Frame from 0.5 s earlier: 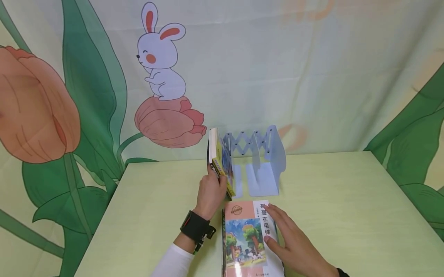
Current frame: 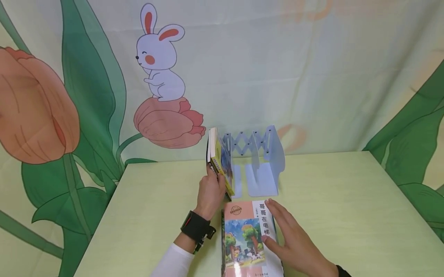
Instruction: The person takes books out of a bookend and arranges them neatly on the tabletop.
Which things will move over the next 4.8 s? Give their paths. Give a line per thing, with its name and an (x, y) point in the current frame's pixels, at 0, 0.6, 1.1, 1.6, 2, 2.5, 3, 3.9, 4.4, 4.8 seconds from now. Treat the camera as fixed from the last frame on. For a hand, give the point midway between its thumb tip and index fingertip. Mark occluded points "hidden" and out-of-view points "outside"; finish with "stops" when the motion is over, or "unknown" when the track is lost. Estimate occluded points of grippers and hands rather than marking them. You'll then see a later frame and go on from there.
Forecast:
dark Sherlock Holmes book: (216, 173) (208, 161) (203, 160) (193, 159) (186, 157) (199, 163) (218, 173) (240, 199) (244, 206) (247, 209)
left hand: (211, 164) (205, 167) (198, 169) (188, 170) (180, 172) (187, 178) (201, 183) (215, 191) stops
right hand: (254, 210) (254, 207) (256, 205) (256, 203) (257, 198) (258, 192) (264, 182) (264, 179) (264, 181) (265, 190)

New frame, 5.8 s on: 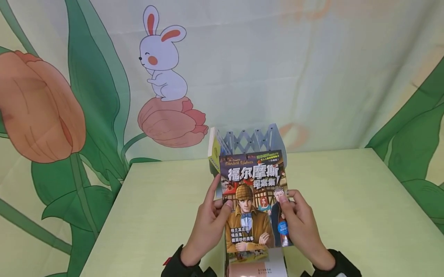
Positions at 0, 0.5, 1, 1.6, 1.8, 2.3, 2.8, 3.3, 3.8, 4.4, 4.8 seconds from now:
dark Sherlock Holmes book: (255, 200) (257, 214) (256, 228) (257, 235) stops
yellow and white book: (216, 152) (216, 152) (216, 152) (216, 152) (216, 152) (216, 152) (216, 152) (216, 152) (216, 152) (221, 161) (222, 161)
left hand: (221, 183) (224, 191) (226, 202) (227, 210) (226, 210) (223, 210) (214, 193) (206, 171) (207, 156) (209, 153) (210, 152)
right hand: (269, 192) (265, 198) (265, 208) (264, 216) (264, 215) (269, 208) (270, 198) (266, 199) (263, 202) (262, 199) (259, 198)

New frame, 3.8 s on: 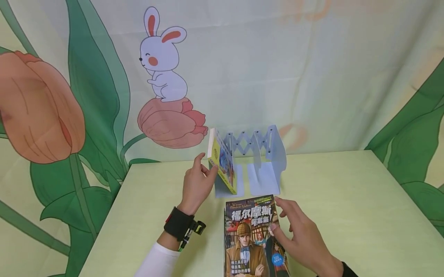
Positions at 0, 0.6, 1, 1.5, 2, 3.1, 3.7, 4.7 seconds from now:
yellow and white book: (222, 161) (222, 162) (223, 162) (225, 160) (227, 159) (221, 148) (221, 144) (234, 170)
left hand: (206, 157) (209, 154) (210, 153) (216, 152) (222, 160) (213, 152) (208, 156) (213, 167)
right hand: (263, 203) (262, 201) (259, 199) (259, 200) (259, 201) (261, 200) (265, 196) (269, 175)

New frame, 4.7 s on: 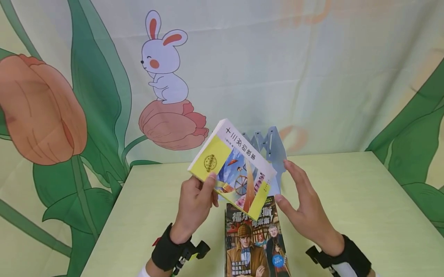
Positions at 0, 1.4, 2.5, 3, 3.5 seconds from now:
yellow and white book: (233, 169) (249, 200) (255, 202) (257, 224) (258, 237)
left hand: (213, 168) (221, 175) (223, 181) (225, 198) (227, 208)
right hand: (269, 176) (260, 179) (263, 191) (262, 204) (262, 215)

